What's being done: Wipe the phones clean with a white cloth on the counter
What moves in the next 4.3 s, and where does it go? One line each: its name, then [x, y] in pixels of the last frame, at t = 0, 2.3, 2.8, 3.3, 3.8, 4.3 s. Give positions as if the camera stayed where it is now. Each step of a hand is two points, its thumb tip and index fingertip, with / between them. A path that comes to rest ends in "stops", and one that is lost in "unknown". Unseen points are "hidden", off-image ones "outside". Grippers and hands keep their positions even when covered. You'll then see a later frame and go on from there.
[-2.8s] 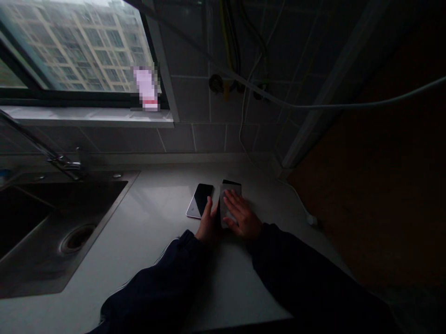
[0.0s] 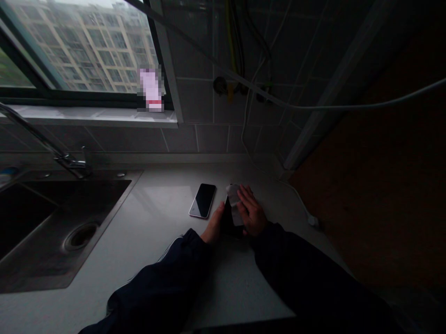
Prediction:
white-backed smartphone: [234, 211] [239, 221] [237, 218] stops
white cloth: [237, 201] [249, 198] [251, 201] stops
left hand: [223, 201]/[238, 198] [232, 207]/[241, 198] [229, 204]/[239, 196] stops
right hand: [238, 204]/[235, 189] [247, 193]/[244, 195] [247, 193]/[247, 195] [247, 193]/[245, 197] [250, 192]/[246, 197] [252, 192]/[248, 197]

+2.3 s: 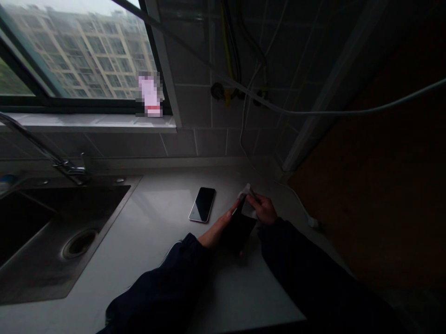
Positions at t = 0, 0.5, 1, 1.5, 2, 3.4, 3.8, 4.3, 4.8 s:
white-backed smartphone: [239, 225] [237, 222] [237, 223] [238, 223] [236, 222] [234, 218] stops
white cloth: [248, 200] [250, 204] [249, 204] [250, 203] [250, 204] [250, 205] [248, 210] stops
left hand: [231, 210]/[240, 201] [228, 207]/[238, 199] [228, 209]/[239, 201] [228, 208]/[240, 201] [227, 207]/[240, 200] [223, 205]/[233, 196] [222, 204]/[231, 195] stops

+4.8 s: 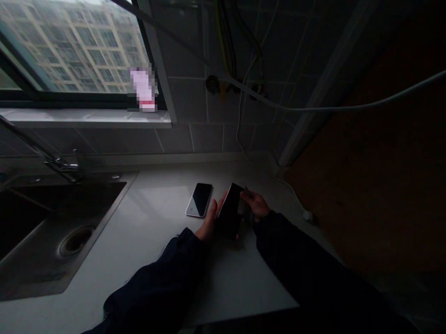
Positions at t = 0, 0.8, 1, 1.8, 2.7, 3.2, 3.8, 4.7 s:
white-backed smartphone: [230, 212] [231, 212] [229, 209] hidden [221, 204] [219, 196] [228, 185] [214, 198]
white cloth: [245, 204] [231, 200] [227, 205] [232, 214] [222, 216] [230, 209] [240, 207] [242, 219]
left hand: [217, 198]/[229, 192] [222, 201]/[235, 199] [213, 197]/[229, 195] unknown
right hand: [240, 193]/[238, 196] [230, 213]/[227, 191] [223, 224]/[220, 199] [236, 222]/[225, 212] [224, 231]/[215, 211] [230, 217]/[223, 205] [241, 197]/[244, 187] [238, 200]/[232, 198]

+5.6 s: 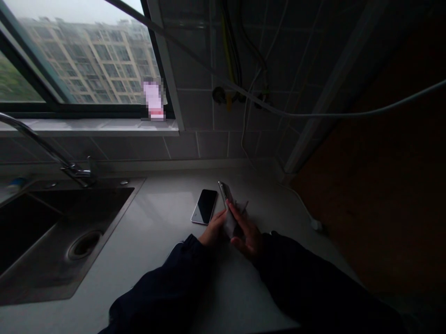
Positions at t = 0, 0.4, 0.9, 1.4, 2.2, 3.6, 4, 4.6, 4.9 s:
white-backed smartphone: [229, 210] [226, 210] [220, 210] [235, 219] [232, 222] [232, 216] [228, 212] [230, 215] [234, 219]
white cloth: [236, 213] [237, 211] [234, 211] [246, 202] [242, 199] [240, 201] [235, 201] [238, 199] [244, 203]
left hand: [230, 211]/[236, 209] [228, 212]/[232, 204] [217, 203]/[232, 203] [234, 222]/[245, 219] [232, 216]/[244, 218] [231, 212]/[245, 214] [222, 206]/[237, 203] [225, 209]/[241, 209] [230, 213]/[245, 218]
right hand: [232, 244]/[231, 205] [238, 221]/[229, 216] [229, 246]/[221, 213] [236, 231]/[245, 201] [235, 230]/[236, 202] [232, 238]/[235, 200] [230, 239]/[228, 206] [230, 238]/[230, 204] [233, 228]/[240, 198]

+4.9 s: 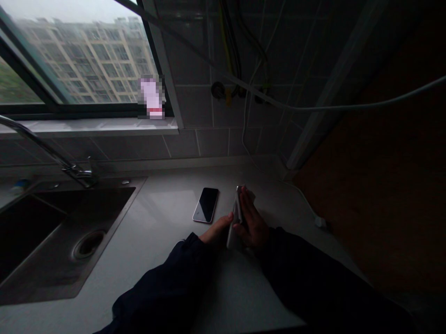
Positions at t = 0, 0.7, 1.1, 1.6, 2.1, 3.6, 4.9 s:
white cloth: [246, 201] [239, 196] [236, 195] [242, 195] [239, 197] [247, 205] [246, 206]
left hand: [232, 212]/[247, 216] [231, 209]/[244, 209] [229, 207]/[243, 207] [234, 212]/[249, 218] [232, 211]/[246, 212] [233, 212]/[248, 223] [233, 210]/[249, 224]
right hand: [235, 227]/[241, 196] [232, 234]/[234, 201] [232, 237]/[233, 203] [235, 226]/[241, 197] [233, 232]/[236, 199] [242, 213]/[247, 189] [243, 211]/[246, 189]

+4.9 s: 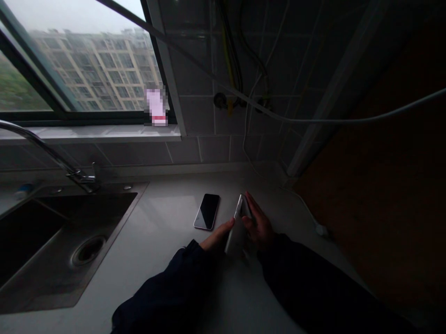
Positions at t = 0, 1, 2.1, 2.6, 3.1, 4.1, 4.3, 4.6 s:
white-backed smartphone: [238, 225] [238, 229] [227, 214] stops
white cloth: [247, 212] [254, 226] [235, 213] [235, 221] [234, 210] [238, 217] [236, 218] [238, 213]
left hand: [234, 217]/[250, 231] [233, 216]/[249, 233] [222, 209]/[238, 210] [226, 213]/[231, 207] [222, 210]/[226, 206] stops
right hand: [244, 218]/[247, 195] [252, 204]/[249, 201] [237, 242]/[228, 221] [245, 221]/[241, 212] [238, 226]/[232, 215] [239, 226]/[237, 217] [241, 225]/[236, 216] [243, 220]/[238, 214]

